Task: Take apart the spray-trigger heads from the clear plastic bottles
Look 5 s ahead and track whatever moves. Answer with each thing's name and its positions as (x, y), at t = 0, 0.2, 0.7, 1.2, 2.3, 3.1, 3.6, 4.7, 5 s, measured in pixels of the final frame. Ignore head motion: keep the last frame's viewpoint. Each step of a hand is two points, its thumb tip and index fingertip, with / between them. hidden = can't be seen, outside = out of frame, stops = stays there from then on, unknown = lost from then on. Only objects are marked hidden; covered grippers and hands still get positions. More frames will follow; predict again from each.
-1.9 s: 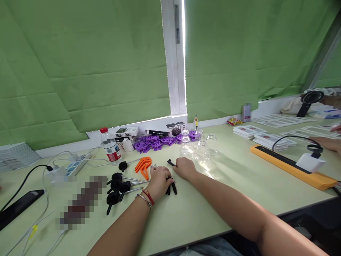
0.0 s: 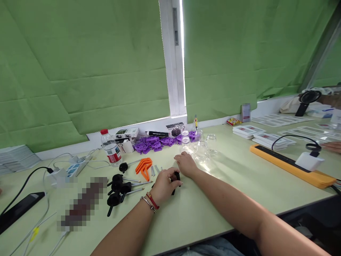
left hand: (181, 182)/(181, 174) (180, 183)/(180, 175) (178, 181)/(176, 174) (179, 182)/(179, 173) (177, 177)/(178, 174) (175, 175)/(175, 172) stops
right hand: (179, 162)/(176, 162) (178, 164)/(178, 167) (183, 164)/(180, 164) (184, 164)/(179, 163) (184, 164)/(180, 163) (175, 171)/(173, 168) (182, 159)/(182, 161) (173, 168)/(172, 162) (173, 169)/(173, 165)

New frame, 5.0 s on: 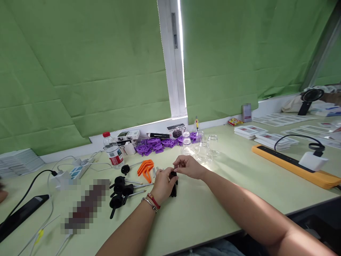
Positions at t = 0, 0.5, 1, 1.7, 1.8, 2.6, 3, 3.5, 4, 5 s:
black nozzle piece: (173, 175) (172, 175) (177, 176) (182, 180) (182, 180) (181, 177) stops
bunch of black nozzle pieces: (173, 192) (173, 192) (173, 192) (176, 186) (176, 186) (177, 181) (177, 180) (177, 180) (175, 180) (168, 178)
left hand: (177, 176)/(177, 175) (176, 175)/(177, 175) (176, 179)/(171, 170) (185, 191)/(181, 173) (186, 189)/(181, 170) (186, 184)/(184, 169) (186, 184)/(183, 171) (186, 183)/(184, 175) (186, 183)/(183, 175) (132, 168)/(130, 166)
right hand: (175, 171)/(174, 167) (176, 176)/(177, 175) (177, 170)/(177, 169) (181, 173)/(180, 172) (182, 173)/(180, 172) (181, 170)/(177, 166) (182, 163)/(177, 162) stops

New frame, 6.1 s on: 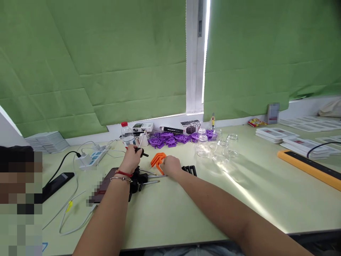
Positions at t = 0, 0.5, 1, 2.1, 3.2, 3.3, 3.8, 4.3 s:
black sprayer body with tube: (140, 151) (153, 151) (170, 159) (176, 161) (177, 165) (172, 162) (165, 159) (160, 158)
orange trigger lever: (160, 167) (185, 150) (191, 143) (183, 156) (178, 160) (174, 158) (167, 155) (162, 155)
left hand: (141, 149)/(139, 147) (159, 149)/(156, 149) (175, 160)/(171, 155) (183, 165)/(177, 153) (173, 155)/(175, 153) (169, 153)/(171, 152) (160, 152)/(163, 152) (154, 152)/(156, 153)
right hand: (162, 164)/(164, 167) (185, 150)/(187, 149) (198, 149)/(198, 144) (188, 158)/(189, 158) (185, 159)/(186, 163) (188, 157)/(189, 160) (193, 161)/(193, 161) (183, 165)/(181, 166)

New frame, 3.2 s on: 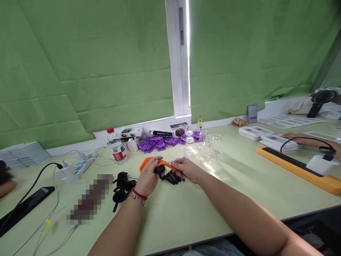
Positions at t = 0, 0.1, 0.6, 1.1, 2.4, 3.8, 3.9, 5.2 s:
black sprayer body with tube: (160, 169) (156, 167) (150, 164) (145, 164) (143, 165) (171, 178) (171, 177) (165, 175)
orange trigger lever: (166, 164) (163, 162) (156, 159) (151, 160) (149, 160) (178, 174) (179, 174) hidden
left hand: (158, 159)/(162, 158) (155, 158)/(157, 157) (147, 158)/(150, 157) (141, 158)/(144, 158) (139, 158)/(141, 159) (169, 166)/(174, 171) (168, 165)/(175, 168) (167, 164)/(172, 165)
right hand: (171, 163)/(173, 166) (175, 160)/(177, 163) (181, 164)/(181, 163) (171, 169)/(169, 170) (166, 162)/(166, 162) (169, 162)/(169, 160) (169, 161)/(171, 159) (168, 175)/(166, 175)

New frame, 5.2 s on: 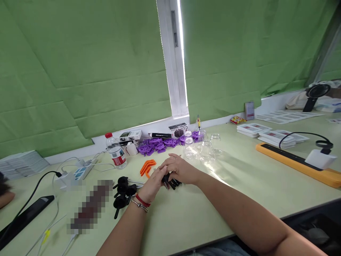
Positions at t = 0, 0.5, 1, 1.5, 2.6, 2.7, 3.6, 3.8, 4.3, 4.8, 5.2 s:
black sprayer body with tube: (166, 178) (166, 177) (165, 179) (164, 175) (157, 170) (156, 170) (157, 170) (155, 168) (154, 168) (152, 163) (150, 158)
orange trigger lever: hidden hidden (160, 179) (165, 170) (156, 159) (156, 159) (157, 159) (157, 159) (156, 158) (156, 156) (152, 159)
black nozzle piece: hidden hidden hidden hidden (183, 176) (187, 175) (167, 170) (168, 169) (167, 170) (163, 168) (164, 168)
left hand: (167, 166)/(172, 167) (166, 166)/(173, 177) (162, 167)/(170, 175) (170, 170)/(171, 172) (156, 160)/(156, 165) (155, 160)/(156, 165) (158, 161)/(157, 165) (164, 167)/(158, 164) (165, 172)/(158, 165) (153, 162)/(150, 157) (154, 161)/(151, 151)
right hand: (168, 177)/(166, 178) (168, 177)/(163, 178) (168, 177)/(161, 180) (166, 173)/(160, 170) (183, 173)/(186, 171) (185, 172)/(186, 169) (171, 171)/(169, 173) (172, 170)/(169, 171) (172, 170)/(168, 171) (166, 171)/(165, 170) (162, 172)/(163, 168)

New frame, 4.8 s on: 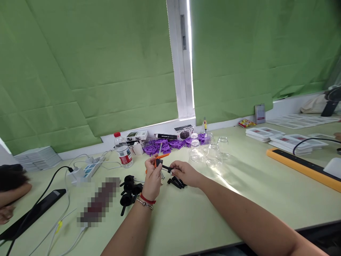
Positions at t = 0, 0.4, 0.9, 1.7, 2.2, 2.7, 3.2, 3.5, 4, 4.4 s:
black sprayer body with tube: (159, 164) (157, 158) (156, 161) (164, 162) (167, 165) (156, 166) (160, 169) (162, 173) (164, 176) (171, 182)
orange trigger lever: (162, 156) (159, 160) (153, 163) hidden hidden (154, 172) (154, 182) (156, 185) (158, 188) (163, 193)
black nozzle piece: (169, 169) (171, 168) (167, 167) (168, 168) (169, 170) (158, 170) hidden hidden hidden hidden
small pale valve insert: hidden hidden hidden hidden hidden (170, 171) (170, 171) (171, 172) (168, 163) (169, 169)
left hand: (160, 163)/(157, 157) (160, 161)/(158, 152) (160, 161)/(156, 155) (181, 183)/(165, 155) (179, 184)/(170, 155) (166, 172)/(157, 154) (160, 165)/(160, 160) (159, 162)/(163, 163) (161, 162)/(166, 168) (169, 166)/(174, 174)
right hand: (172, 172)/(171, 171) (168, 173)/(169, 169) (168, 172)/(170, 174) (167, 172)/(172, 175) (165, 173)/(172, 178) (180, 167)/(178, 167) (174, 175)/(173, 173) (174, 175)/(173, 174) (170, 166)/(169, 164) (172, 173)/(170, 172)

